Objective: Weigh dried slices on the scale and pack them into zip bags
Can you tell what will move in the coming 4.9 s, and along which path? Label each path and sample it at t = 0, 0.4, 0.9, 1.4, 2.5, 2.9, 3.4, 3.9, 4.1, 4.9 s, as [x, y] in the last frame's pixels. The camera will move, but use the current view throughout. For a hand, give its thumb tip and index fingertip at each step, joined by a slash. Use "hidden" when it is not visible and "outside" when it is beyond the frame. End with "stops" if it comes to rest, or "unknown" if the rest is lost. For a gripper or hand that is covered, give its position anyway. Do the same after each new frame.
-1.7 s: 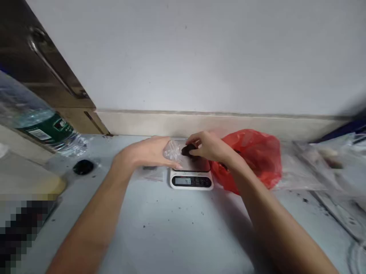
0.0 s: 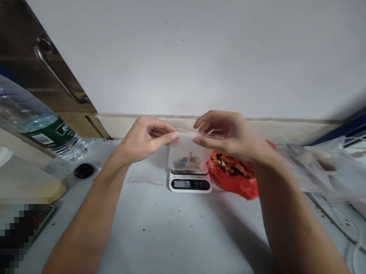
clear zip bag: [189, 152] [192, 155] [184, 149] [249, 141] [300, 157] stops
bunch of dried slices: [187, 162] [191, 165] [181, 157] [243, 155] hidden hidden hidden hidden hidden hidden
bunch of dried slices: hidden hidden hidden hidden hidden hidden [239, 154] [191, 154] [189, 154] [191, 159]
left hand: [182, 136]/[179, 142] [188, 138]/[183, 148] [171, 130]/[168, 142] [306, 108]/[304, 114] [201, 153]/[197, 158] [178, 152]/[176, 153] [174, 153]/[174, 150] [163, 162]/[165, 153] [164, 163]/[167, 154] [151, 185]/[156, 174]
right hand: [191, 140]/[195, 134] [182, 139]/[194, 148] [207, 133]/[213, 140] [250, 140]/[255, 145] [222, 168]/[217, 159] [223, 169]/[220, 168] [243, 160]/[231, 161] [197, 157]/[186, 155] [193, 161]/[181, 155] [210, 166]/[208, 163]

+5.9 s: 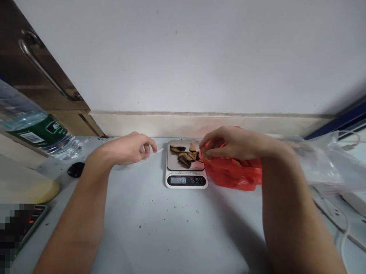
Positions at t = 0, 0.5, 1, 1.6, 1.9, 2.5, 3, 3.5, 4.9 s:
clear zip bag: [140, 156] [142, 155] [151, 153] [171, 139] [170, 139] [159, 145] [162, 145] [161, 146] [160, 148]
left hand: [143, 160]/[153, 157] [142, 158]/[152, 157] [155, 152]/[163, 147] [176, 128]/[165, 118] [184, 157]/[181, 117] [169, 156]/[167, 131] [169, 156]/[167, 130] [168, 157]/[167, 132] [166, 160]/[166, 135]
right hand: [209, 155]/[202, 156] [216, 157]/[227, 159] [236, 142]/[234, 145] [184, 141]/[181, 139] [173, 134]/[183, 136] [189, 164]/[191, 150] [206, 163]/[198, 154] [233, 153]/[226, 145] [205, 143]/[201, 139]

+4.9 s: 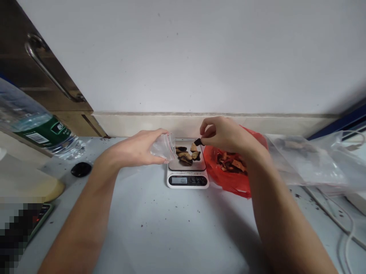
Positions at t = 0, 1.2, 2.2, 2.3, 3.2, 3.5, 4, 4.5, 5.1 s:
clear zip bag: [162, 148] [161, 150] [160, 151] [160, 151] [164, 151] [165, 151] [154, 151] [159, 147] [176, 137]
bunch of dried slices: [187, 155] [187, 155] [184, 151] [184, 151] [184, 154] [171, 148] [161, 154] [152, 159] [172, 151]
right hand: [206, 143]/[202, 139] [208, 143]/[198, 139] [185, 161]/[184, 152] [188, 161]/[185, 156] [192, 164]/[184, 154] [180, 154]/[167, 139] [182, 150]/[176, 145] [184, 144]/[173, 140] [188, 132]/[204, 131]

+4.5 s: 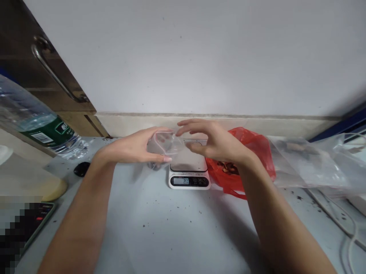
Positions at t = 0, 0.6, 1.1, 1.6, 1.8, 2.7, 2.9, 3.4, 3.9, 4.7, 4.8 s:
clear zip bag: [161, 148] [179, 138] [184, 136] [178, 145] [183, 148] [179, 148] [176, 145] [180, 142] [230, 145] [314, 152] [314, 152]
bunch of dried slices: [156, 160] [177, 151] [184, 152] [174, 159] [179, 158] [177, 160] [174, 158] [177, 155] [211, 158] [302, 146] [314, 144]
left hand: [173, 158]/[172, 133] [172, 131]/[173, 122] [173, 128]/[168, 127] [175, 125]/[173, 132] [182, 129]/[182, 137] [168, 126]/[165, 134] [162, 123]/[159, 131] [162, 121]/[160, 130] [223, 130]/[238, 127] [234, 161]/[225, 170] [213, 157]/[204, 166]
right hand: [186, 145]/[176, 141] [191, 133]/[207, 133] [199, 126]/[218, 128] [190, 136]/[196, 127] [182, 132]/[191, 136] [197, 130]/[196, 136] [200, 129]/[200, 134] [207, 126]/[212, 132] unknown

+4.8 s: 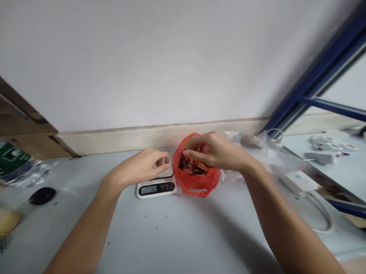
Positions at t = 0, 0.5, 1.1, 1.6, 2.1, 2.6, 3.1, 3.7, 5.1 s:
clear zip bag: [247, 146] [247, 146] [247, 146] [247, 146] [246, 149] [224, 133] [163, 137] [157, 154] [163, 151]
bunch of dried slices: [249, 141] [249, 141] [249, 141] [249, 141] [246, 141] [213, 120] [151, 141] [155, 163] [162, 161]
left hand: [169, 164]/[163, 174] [148, 168]/[151, 166] [159, 149]/[146, 160] [181, 152]/[172, 164] [177, 152]/[179, 153] [172, 140]/[174, 129] [153, 125]/[140, 127] [154, 142]/[152, 142] [154, 144]/[154, 149]
right hand: [186, 153]/[184, 158] [179, 158]/[178, 165] [191, 143]/[197, 148] [236, 133]/[244, 129] [240, 138]/[243, 135] [214, 122]/[221, 115] [189, 118]/[188, 141] [162, 155]/[180, 154] [176, 149]/[185, 151]

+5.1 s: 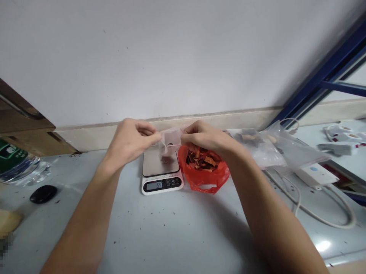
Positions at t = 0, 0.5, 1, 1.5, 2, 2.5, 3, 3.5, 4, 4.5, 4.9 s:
clear zip bag: [255, 145] [255, 145] hidden hidden hidden hidden hidden hidden hidden [259, 144] [268, 125]
clear zip bag: [170, 145] [170, 150] [182, 133] [196, 133] [203, 129] [160, 122] [112, 156] [118, 175] [120, 181] hidden hidden
bunch of dried slices: hidden hidden hidden hidden hidden hidden hidden hidden hidden [253, 136] [249, 116]
bunch of dried slices: [168, 155] [166, 159] [166, 131] [186, 140] [201, 158] stops
left hand: [159, 137]/[159, 142] [172, 137]/[174, 142] [166, 123]/[160, 112] [186, 127]/[189, 124] [193, 125]/[203, 121] [142, 121]/[139, 120] [99, 143]/[102, 145] [118, 171]/[127, 163] [147, 145]/[153, 145] [205, 151]/[212, 156] [198, 123]/[199, 124]
right hand: [184, 142]/[194, 144] [177, 147]/[174, 146] [203, 150]/[197, 141] [217, 144]/[219, 135] [211, 151]/[209, 144] [180, 131]/[189, 130] [131, 167]/[124, 173] [130, 196]/[126, 203] [188, 134]/[186, 138] [260, 138]/[269, 137] [268, 111]/[277, 104]

